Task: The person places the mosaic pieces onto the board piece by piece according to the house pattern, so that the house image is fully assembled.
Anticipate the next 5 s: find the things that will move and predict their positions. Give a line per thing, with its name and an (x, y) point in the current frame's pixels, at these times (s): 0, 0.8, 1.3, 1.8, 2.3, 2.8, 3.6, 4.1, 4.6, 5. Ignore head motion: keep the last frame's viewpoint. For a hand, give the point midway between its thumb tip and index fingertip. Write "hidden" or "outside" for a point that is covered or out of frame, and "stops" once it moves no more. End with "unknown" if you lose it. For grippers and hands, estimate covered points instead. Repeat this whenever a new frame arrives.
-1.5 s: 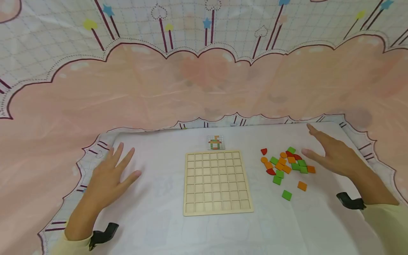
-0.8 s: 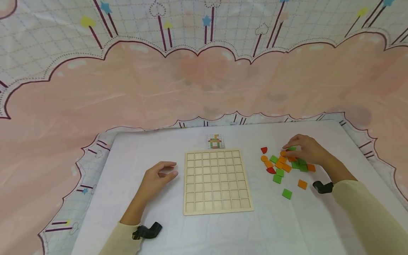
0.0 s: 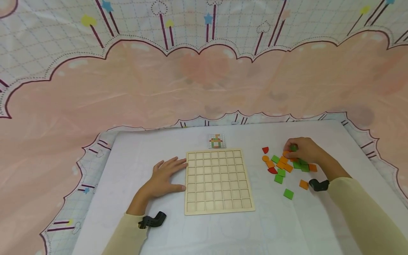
orange round mosaic piece: (285, 154) (261, 147) (239, 147) (225, 150) (224, 152) stops
right hand: (279, 154) (255, 147) (235, 146) (222, 147) (220, 150) (219, 153) (220, 154) (223, 151) (240, 143) (254, 145)

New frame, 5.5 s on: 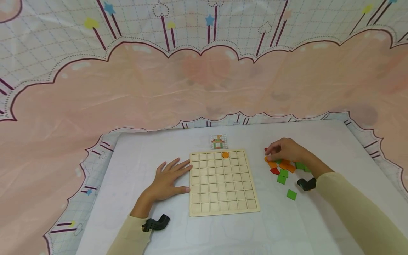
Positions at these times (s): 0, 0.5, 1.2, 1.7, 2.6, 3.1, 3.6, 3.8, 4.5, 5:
orange round mosaic piece: (268, 159) (267, 159) (260, 157) (248, 152) (227, 150) (219, 152) stops
right hand: (262, 158) (262, 159) (254, 157) (243, 150) (222, 149) (215, 150) (213, 152) (213, 153) (214, 154) (216, 151)

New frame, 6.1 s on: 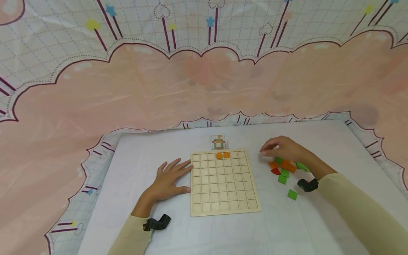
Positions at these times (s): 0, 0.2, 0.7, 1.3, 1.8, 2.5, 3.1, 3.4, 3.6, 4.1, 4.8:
orange square mosaic piece: (273, 165) (273, 165) (273, 165) (273, 165) (267, 162) (244, 155) (225, 160) (220, 162) stops
right hand: (257, 153) (263, 156) (267, 165) (267, 165) (262, 161) (240, 153) (220, 156) (215, 159) (215, 160) stops

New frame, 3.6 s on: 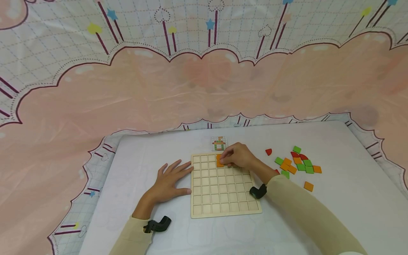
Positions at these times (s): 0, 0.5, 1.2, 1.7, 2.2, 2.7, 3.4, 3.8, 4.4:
right hand: (215, 161) (216, 163) (217, 163) (221, 163) (239, 157) (261, 150) (264, 151) (262, 150) (256, 150)

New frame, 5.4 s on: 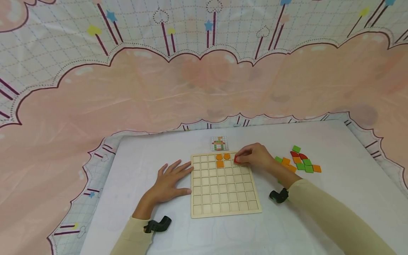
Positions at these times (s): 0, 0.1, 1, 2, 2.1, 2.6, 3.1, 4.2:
red quarter-circle mosaic piece: (237, 160) (235, 161) (229, 170) stops
right hand: (231, 158) (229, 159) (223, 169) (222, 170) (223, 170) (228, 172) (239, 169) (270, 160)

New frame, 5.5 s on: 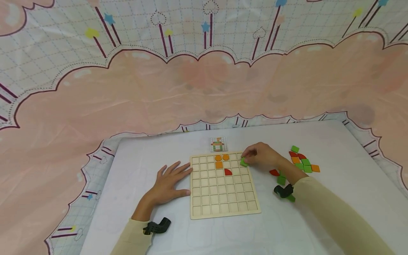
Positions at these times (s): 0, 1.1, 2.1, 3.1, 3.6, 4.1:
green square mosaic piece: (244, 163) (220, 172) stops
right hand: (239, 160) (215, 169) (215, 172) (224, 168) (249, 151) (279, 144)

